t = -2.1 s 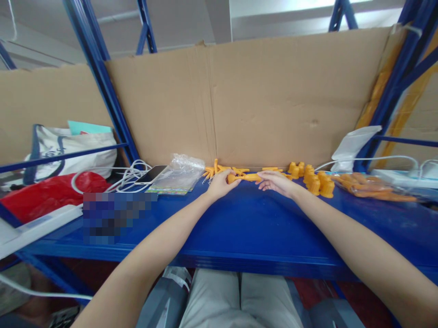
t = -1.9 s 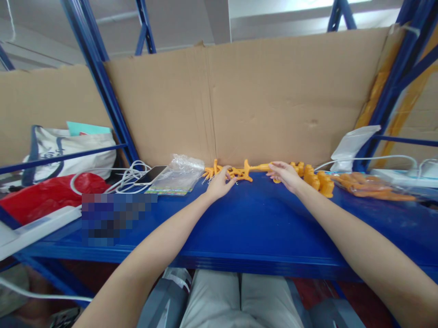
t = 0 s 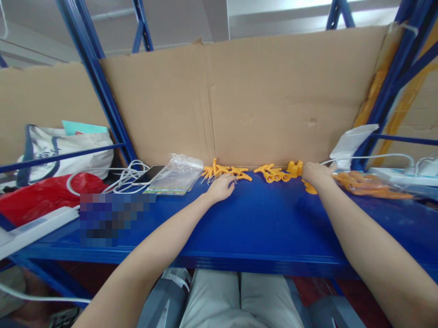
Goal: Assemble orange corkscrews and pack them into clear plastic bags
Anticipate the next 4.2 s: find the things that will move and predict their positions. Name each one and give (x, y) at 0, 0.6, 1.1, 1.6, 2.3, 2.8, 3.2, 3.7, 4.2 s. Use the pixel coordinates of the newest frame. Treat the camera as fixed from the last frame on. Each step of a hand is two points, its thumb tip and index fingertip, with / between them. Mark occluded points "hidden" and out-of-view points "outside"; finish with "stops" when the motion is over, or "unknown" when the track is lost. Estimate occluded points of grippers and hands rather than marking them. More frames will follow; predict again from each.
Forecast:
orange corkscrew sleeve: (310, 188) (300, 189) (260, 186) (257, 186) (253, 186) stops
left hand: (233, 184)/(239, 181) (233, 188)/(238, 184) (227, 185)/(234, 179) (231, 188)/(236, 189) (238, 174)/(240, 173) (235, 173)/(234, 177) (232, 172)/(232, 176) (234, 178)/(234, 177) (235, 183)/(237, 175)
right hand: (302, 170)/(302, 171) (292, 175)/(290, 171) (257, 189)/(256, 185) (253, 191)/(257, 190) (250, 191)/(252, 190) stops

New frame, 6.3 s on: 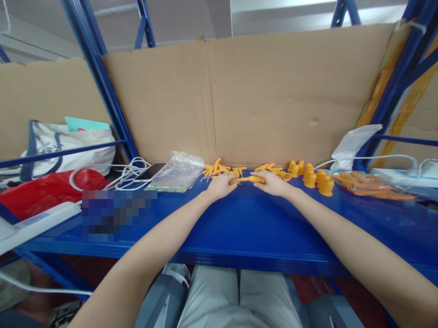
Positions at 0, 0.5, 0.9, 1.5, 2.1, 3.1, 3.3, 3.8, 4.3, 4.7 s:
right hand: (254, 183)/(248, 174) (255, 172)/(257, 178) (254, 176)/(257, 173) (256, 172)/(256, 178) (256, 172)/(256, 177) (255, 170)/(258, 179) (254, 176)/(255, 176) (251, 170)/(256, 178) (259, 168)/(257, 175) (253, 169)/(253, 178)

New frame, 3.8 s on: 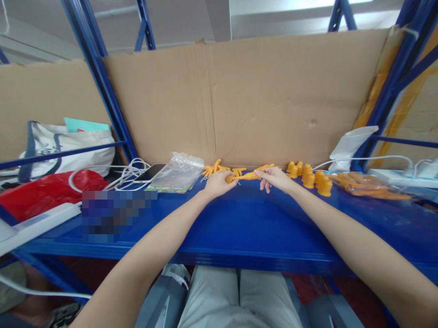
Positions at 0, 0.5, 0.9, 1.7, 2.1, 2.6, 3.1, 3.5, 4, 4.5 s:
orange corkscrew sleeve: (252, 176) (254, 179) (253, 178) (252, 177) (253, 178) (253, 179) (264, 171) (270, 169) (263, 178) (262, 179)
orange T-handle with metal spiral: (233, 179) (236, 181) (235, 178) (234, 179) (234, 179) (235, 180) (247, 174) (260, 164) (260, 170) (259, 170)
left hand: (236, 181)/(234, 178) (241, 182)/(238, 181) (239, 181)/(236, 179) (239, 181)/(235, 178) (238, 185)/(237, 177) (238, 183)/(238, 178) (237, 180)/(236, 171) (237, 185)/(238, 181) (239, 187)/(240, 182) (230, 186)/(234, 189)
right hand: (250, 171)/(256, 179) (258, 169)/(257, 176) (252, 170)/(253, 179) (253, 169)/(256, 182) (252, 170)/(257, 180) (252, 172)/(258, 181) (265, 164)/(268, 169) (266, 171)/(268, 167) (261, 180)/(261, 174) (262, 180)/(260, 172)

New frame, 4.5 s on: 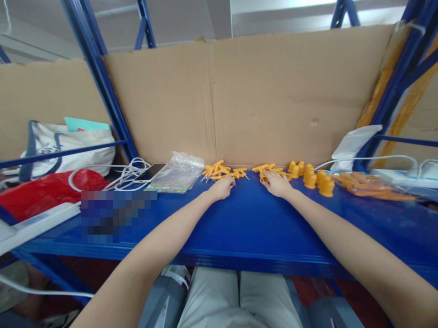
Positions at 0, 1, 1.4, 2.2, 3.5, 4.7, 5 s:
left hand: (231, 186)/(234, 189) (234, 187)/(241, 186) (234, 187)/(240, 185) (249, 196)/(250, 194) (240, 191)/(241, 189) stops
right hand: (263, 180)/(261, 172) (267, 181)/(260, 172) (267, 181)/(260, 172) (266, 181)/(260, 172) (273, 175)/(270, 167) (298, 170)/(298, 164) (294, 173)/(297, 166)

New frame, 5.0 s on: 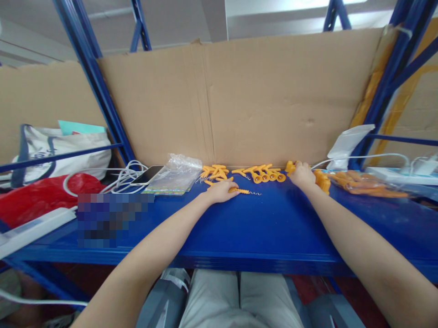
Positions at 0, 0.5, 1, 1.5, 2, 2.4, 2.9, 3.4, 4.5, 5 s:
orange T-handle with metal spiral: (240, 191) (240, 191) (241, 192) (239, 191) (238, 190) (238, 191) (235, 181) stops
orange corkscrew sleeve: (302, 182) (294, 185) (285, 187) (273, 185) (266, 185) (265, 185) (263, 178) (264, 177) (257, 180) (253, 179)
left hand: (239, 192)/(238, 190) (239, 192)/(238, 190) (239, 192)/(239, 191) (239, 192)/(236, 190) (238, 193)/(235, 192) (235, 194)/(235, 191) (233, 184)/(231, 179) stops
right hand: (291, 172)/(293, 165) (284, 175)/(283, 171) (272, 177)/(272, 179) (263, 177)/(263, 176) (261, 186)/(265, 185) (260, 189)/(267, 188) (259, 184)/(261, 181) (263, 180)/(263, 177) (255, 185)/(248, 169) (255, 170)/(255, 179)

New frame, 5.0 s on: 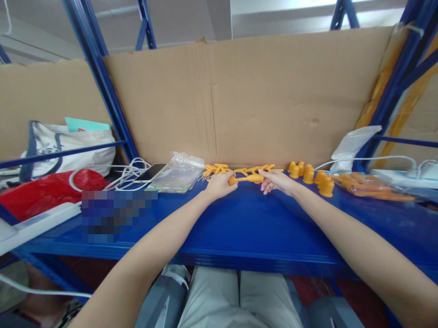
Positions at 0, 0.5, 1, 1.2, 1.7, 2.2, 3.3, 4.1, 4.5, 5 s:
orange T-handle with metal spiral: (236, 180) (236, 180) (236, 180) (236, 179) (235, 178) (235, 178) (233, 178) (234, 177) (234, 178) (243, 162)
orange corkscrew sleeve: (256, 179) (257, 178) (255, 178) (257, 178) (254, 177) (254, 177) (251, 177) (252, 177) (251, 178) (263, 164)
left hand: (235, 182)/(235, 177) (235, 182)/(235, 176) (235, 182)/(235, 177) (234, 182)/(235, 175) (234, 182)/(234, 177) (237, 181)/(234, 174) (236, 180)/(233, 174) (237, 180)/(233, 174) (237, 180)/(233, 174) (237, 178)/(234, 165)
right hand: (258, 169)/(258, 179) (258, 170)/(259, 181) (257, 171)/(259, 180) (258, 167)/(261, 183) (257, 177)/(255, 178) (257, 168)/(258, 183) (253, 179)/(252, 176) (254, 172)/(256, 182) (254, 177)/(253, 177) (263, 165)/(266, 163)

